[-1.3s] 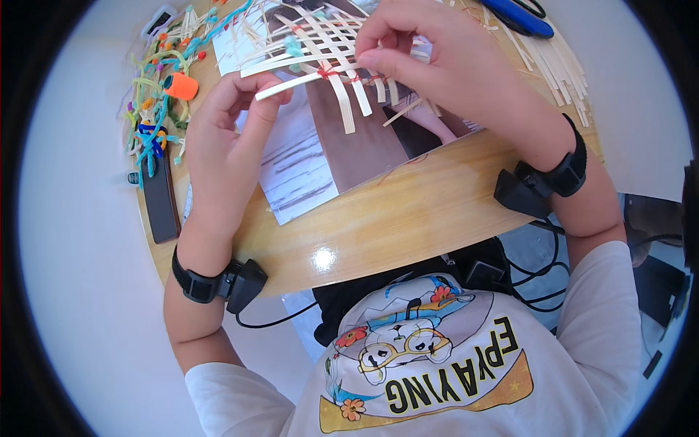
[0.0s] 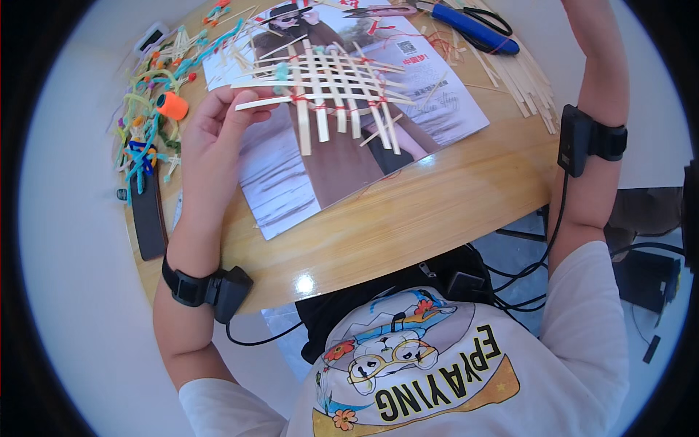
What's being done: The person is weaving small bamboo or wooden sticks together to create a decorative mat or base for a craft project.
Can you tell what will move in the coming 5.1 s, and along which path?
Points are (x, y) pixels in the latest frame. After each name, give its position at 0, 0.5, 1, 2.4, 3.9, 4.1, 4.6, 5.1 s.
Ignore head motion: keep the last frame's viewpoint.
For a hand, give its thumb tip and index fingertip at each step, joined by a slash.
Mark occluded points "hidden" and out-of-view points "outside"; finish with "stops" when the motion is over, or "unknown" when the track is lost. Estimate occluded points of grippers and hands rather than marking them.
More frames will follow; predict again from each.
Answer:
woven bamboo stick mat: (333, 84) (353, 82) (353, 88) (359, 97) (373, 93) stops
thin red-orange thread: (341, 108) (363, 111) (351, 39) (273, 91) (295, 116) (293, 114) (297, 100) (278, 105)
left hand: (248, 96)/(260, 95) (264, 106)/(272, 104) (279, 120)/(279, 114) (296, 128)/(289, 122) (281, 112)/(280, 115) (277, 108)/(276, 113) (289, 110)/(285, 64) (255, 118)/(255, 99)
right hand: outside (156, 3)/outside (339, 17)/(339, 10) (291, 87)/(284, 87) (310, 115)/(303, 111) (309, 117)/(305, 115) (306, 96)/(304, 105) (304, 95)/(302, 98)

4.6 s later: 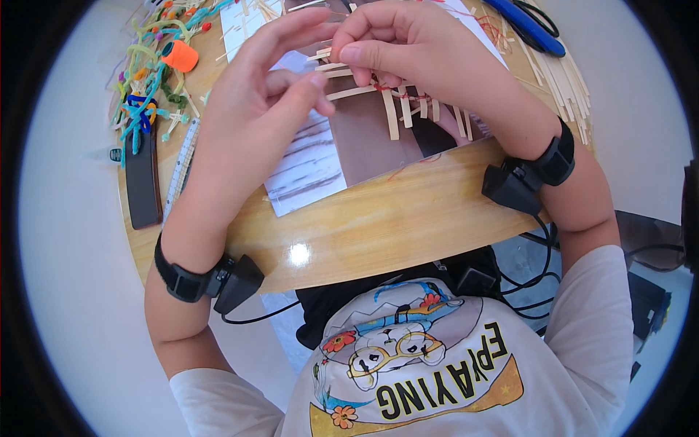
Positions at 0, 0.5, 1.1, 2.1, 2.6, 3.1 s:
woven bamboo stick mat: (391, 60) (391, 60) (391, 60) (391, 60) (391, 60) (415, 61)
thin red-orange thread: (331, 59) (307, 61) (337, 74) (354, 72) (374, 72) (379, 75)
left hand: (322, 68)/(323, 16) (278, 73)/(279, 53) (279, 90)/(295, 81) (359, 84)/(353, 79) (362, 79)/(356, 79) (372, 83)/(367, 82)
right hand: (343, 56)/(339, 67) (341, 55)/(336, 58) (383, 61)/(377, 66) (377, 70)/(370, 69) (386, 84)/(372, 49) (399, 67)/(386, 49)

